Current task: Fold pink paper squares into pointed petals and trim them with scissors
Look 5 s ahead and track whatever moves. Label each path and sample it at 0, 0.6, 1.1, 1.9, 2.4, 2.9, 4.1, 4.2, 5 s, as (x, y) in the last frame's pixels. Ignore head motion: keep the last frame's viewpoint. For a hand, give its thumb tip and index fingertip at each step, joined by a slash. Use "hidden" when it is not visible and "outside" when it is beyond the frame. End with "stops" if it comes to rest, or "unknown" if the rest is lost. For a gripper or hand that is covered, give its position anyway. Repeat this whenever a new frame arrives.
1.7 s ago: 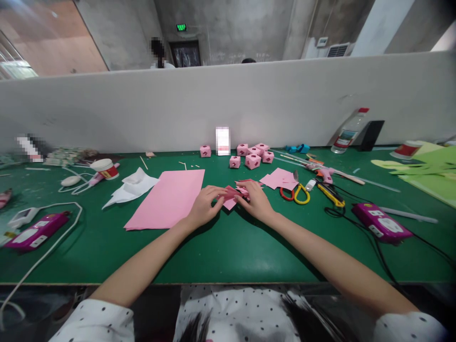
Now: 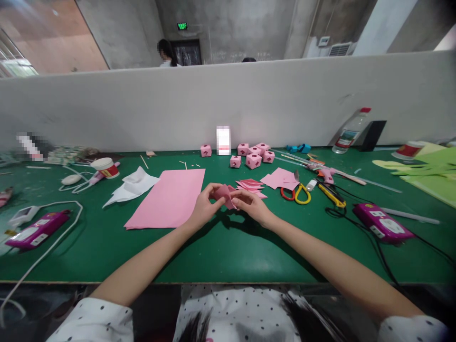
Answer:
folded pink paper square: (226, 195) (230, 205) (238, 193) (234, 198) (236, 196) (238, 195) (239, 195) (238, 195) (235, 198)
left hand: (226, 198)/(224, 189) (226, 205)/(230, 192) (234, 206)/(233, 201) (237, 204)/(239, 204) (232, 200)/(233, 201) (230, 199)/(231, 200) (232, 202)/(232, 202) (232, 201)/(232, 203) (230, 199)/(226, 203)
right hand: (232, 201)/(228, 197) (228, 211)/(226, 207) (237, 195)/(236, 198) (236, 197)/(235, 199) (233, 199)/(235, 203) (235, 195)/(235, 200) (233, 198)/(237, 202) (233, 198)/(237, 203) (238, 194)/(242, 202)

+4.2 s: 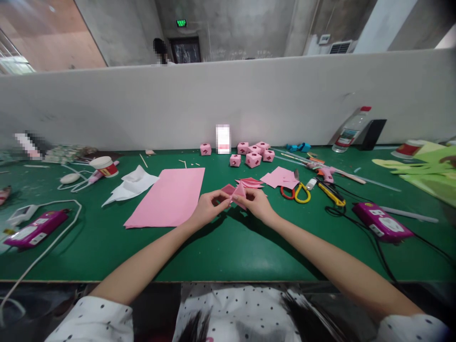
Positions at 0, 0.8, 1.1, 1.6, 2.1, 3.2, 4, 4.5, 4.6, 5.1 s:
folded pink paper square: (238, 194) (235, 197) (234, 198) (230, 206) (228, 207) (227, 211) (242, 208) (233, 185) (237, 186) (234, 192)
left hand: (232, 200)/(231, 202) (229, 198)/(226, 202) (230, 200)/(227, 201) (235, 201)/(231, 202) (231, 197)/(229, 197) (226, 193)/(218, 201) (230, 201)/(229, 198) (225, 190)/(224, 193) (229, 195)/(227, 197) (236, 204)/(235, 207)
right hand: (233, 197)/(237, 202) (238, 193)/(242, 201) (236, 196)/(239, 204) (231, 203)/(233, 210) (228, 205)/(231, 211) (225, 212)/(231, 218) (235, 201)/(241, 212) (244, 184)/(237, 189) (238, 192)/(238, 191) (233, 197)/(238, 203)

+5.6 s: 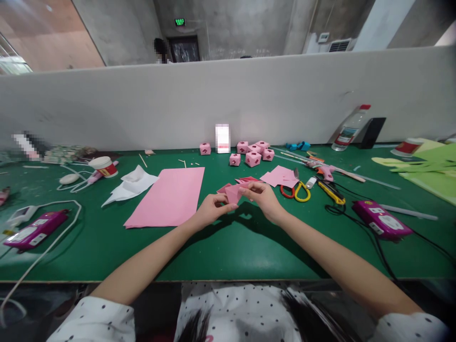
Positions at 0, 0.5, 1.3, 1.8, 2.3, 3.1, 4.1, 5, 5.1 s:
left hand: (238, 207)/(233, 212) (235, 200)/(234, 204) (236, 204)/(234, 208) (235, 205)/(233, 209) (232, 198)/(230, 200) (232, 202)/(226, 207) (232, 201)/(229, 203) stops
right hand: (240, 190)/(246, 196) (235, 195)/(241, 199) (241, 189)/(243, 199) (255, 180)/(247, 194) (237, 198)/(239, 201) (241, 197)/(241, 198) (245, 191)/(243, 189) (236, 201)/(236, 198) (234, 203)/(237, 205)

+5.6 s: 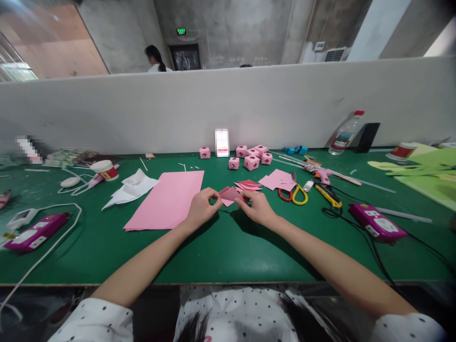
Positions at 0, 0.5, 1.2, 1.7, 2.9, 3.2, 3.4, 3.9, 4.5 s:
folded pink paper square: (229, 195) (234, 194) (234, 199) (235, 199) (232, 197) (234, 194) (247, 179) (248, 184) (245, 184)
left hand: (219, 199)/(220, 202) (224, 198)/(224, 198) (219, 198)/(218, 201) (231, 207)/(227, 216) (228, 204)/(226, 209) (224, 200)/(223, 204) (219, 196)/(219, 200) (222, 199)/(223, 201) (220, 198)/(224, 189)
right hand: (236, 199)/(240, 205) (238, 198)/(243, 204) (234, 205)/(237, 206) (235, 205)/(237, 206) (236, 200)/(237, 202) (240, 195)/(240, 197) (253, 183)/(251, 182) (256, 187)/(252, 185) (248, 189)/(248, 189)

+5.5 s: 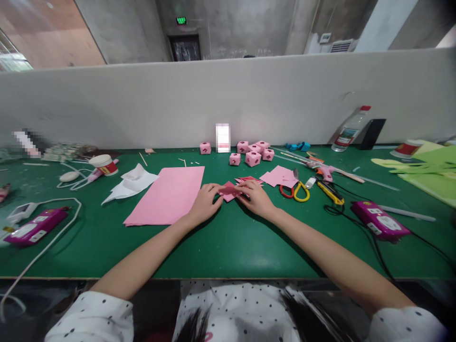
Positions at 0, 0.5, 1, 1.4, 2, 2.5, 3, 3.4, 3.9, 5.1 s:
left hand: (222, 197)/(227, 189) (223, 197)/(227, 189) (223, 196)/(225, 185) (225, 192)/(223, 184) (224, 191)/(222, 182) (229, 195)/(227, 188) (223, 187)/(228, 192) (228, 193)/(228, 194) (230, 196)/(229, 198) (231, 197)/(229, 201)

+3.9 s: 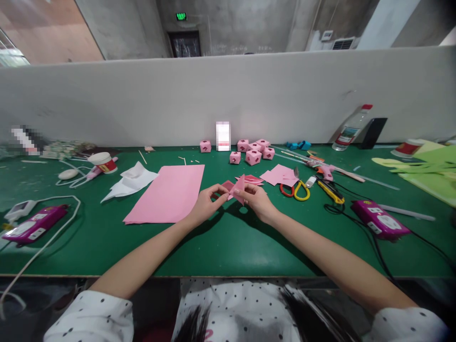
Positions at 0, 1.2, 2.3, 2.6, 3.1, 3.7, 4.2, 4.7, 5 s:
folded pink paper square: (238, 189) (237, 191) (233, 191) (235, 189) (232, 192) (232, 193) (230, 198) (232, 197) (234, 198)
left hand: (230, 195)/(229, 196) (231, 196)/(229, 200) (226, 195)/(223, 198) (226, 192)/(223, 183) (229, 200)/(235, 198) (229, 201)/(230, 202) (223, 197)/(223, 199) (225, 196)/(225, 198) (231, 197)/(231, 199)
right hand: (236, 191)/(234, 190) (233, 194)/(235, 192) (238, 191)/(241, 195) (242, 186)/(243, 192) (236, 199)/(234, 200) (236, 201)/(235, 201) (248, 186)/(248, 188) (239, 190)/(238, 194) (236, 192)/(236, 195)

